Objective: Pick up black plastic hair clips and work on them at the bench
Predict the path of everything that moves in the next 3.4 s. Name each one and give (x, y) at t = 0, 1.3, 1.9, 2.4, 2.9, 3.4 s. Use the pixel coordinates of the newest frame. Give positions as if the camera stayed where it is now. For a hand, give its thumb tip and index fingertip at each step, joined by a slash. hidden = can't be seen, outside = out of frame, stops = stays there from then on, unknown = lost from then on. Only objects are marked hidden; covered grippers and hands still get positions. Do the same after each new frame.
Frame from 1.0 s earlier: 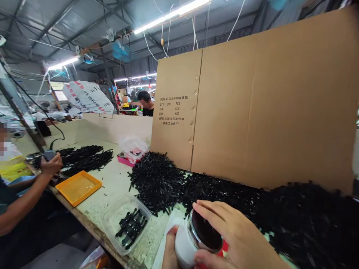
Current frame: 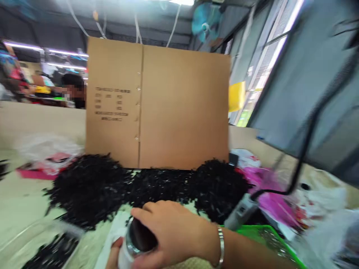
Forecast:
white mug with dark shiny lid: (136, 244) (132, 251) (135, 248) (133, 245) stops
right hand: outside/(132, 221) (148, 255)/(113, 229) (151, 248)/(113, 228) (145, 257)/(112, 226) (143, 263)/(114, 224) (136, 261)/(115, 218)

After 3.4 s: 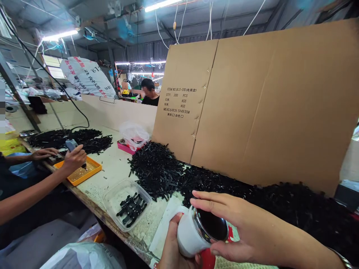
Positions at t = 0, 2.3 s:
white mug with dark shiny lid: (200, 232) (186, 234)
left hand: (181, 212)/(197, 222) (173, 213)/(188, 214)
right hand: (216, 251)/(193, 202) (188, 236)/(168, 219)

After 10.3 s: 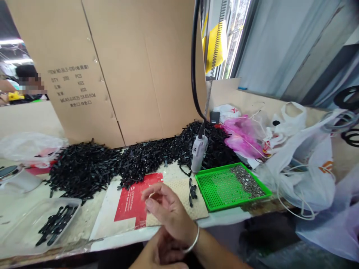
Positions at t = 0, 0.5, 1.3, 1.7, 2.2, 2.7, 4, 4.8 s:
curved black plastic hair clip: (192, 192) (192, 192) (192, 191) (191, 189) (189, 189) (191, 191) (179, 193) (161, 209)
left hand: outside/(180, 226) (95, 234)/(99, 221) (190, 189)/(193, 192) (192, 189)/(193, 192) (189, 191)/(186, 190) (183, 193)/(189, 177) (177, 195)/(177, 191) (154, 210)/(153, 208)
right hand: (149, 200)/(146, 195) (181, 164)/(178, 172) (194, 190)/(193, 184) (194, 192)/(191, 182) (194, 193)/(192, 182) (194, 193)/(189, 183) (181, 196)/(181, 182) (168, 209)/(174, 194)

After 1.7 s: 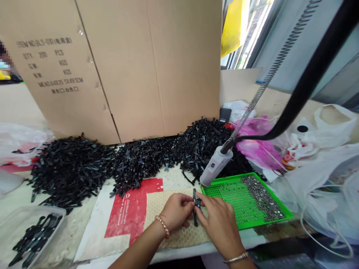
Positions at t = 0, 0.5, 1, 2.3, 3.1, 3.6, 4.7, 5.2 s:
curved black plastic hair clip: (196, 204) (194, 204) (195, 206) (182, 216) (160, 243) (148, 234) (151, 219) (150, 220)
short black plastic clip strip: hidden hidden hidden hidden (174, 223) (183, 213) (155, 201) (156, 206)
left hand: (196, 205)/(197, 207) (194, 208)/(190, 204) (185, 208)/(194, 189) (181, 222)/(180, 211) (151, 252)/(149, 239) (140, 224)/(141, 218) (142, 207)/(145, 209) (142, 205)/(142, 207)
right hand: (199, 207)/(196, 195) (198, 208)/(197, 195) (199, 210)/(194, 197) (185, 222)/(185, 199) (170, 246)/(177, 221) (182, 208)/(180, 196) (165, 201)/(171, 204) (165, 209)/(169, 207)

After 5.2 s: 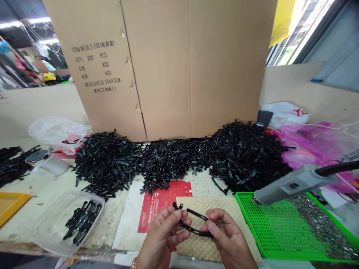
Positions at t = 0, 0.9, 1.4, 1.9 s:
curved black plastic hair clip: (192, 229) (196, 237) (195, 242) (197, 251)
short black plastic clip strip: (197, 214) (197, 214) (201, 210) (189, 213)
left hand: (183, 212)/(180, 212) (189, 219)/(188, 218) (190, 218)/(189, 216) (193, 225)/(189, 217)
right hand: (210, 221)/(210, 218) (212, 217)/(208, 215) (216, 216)/(215, 213) (200, 221)/(201, 222)

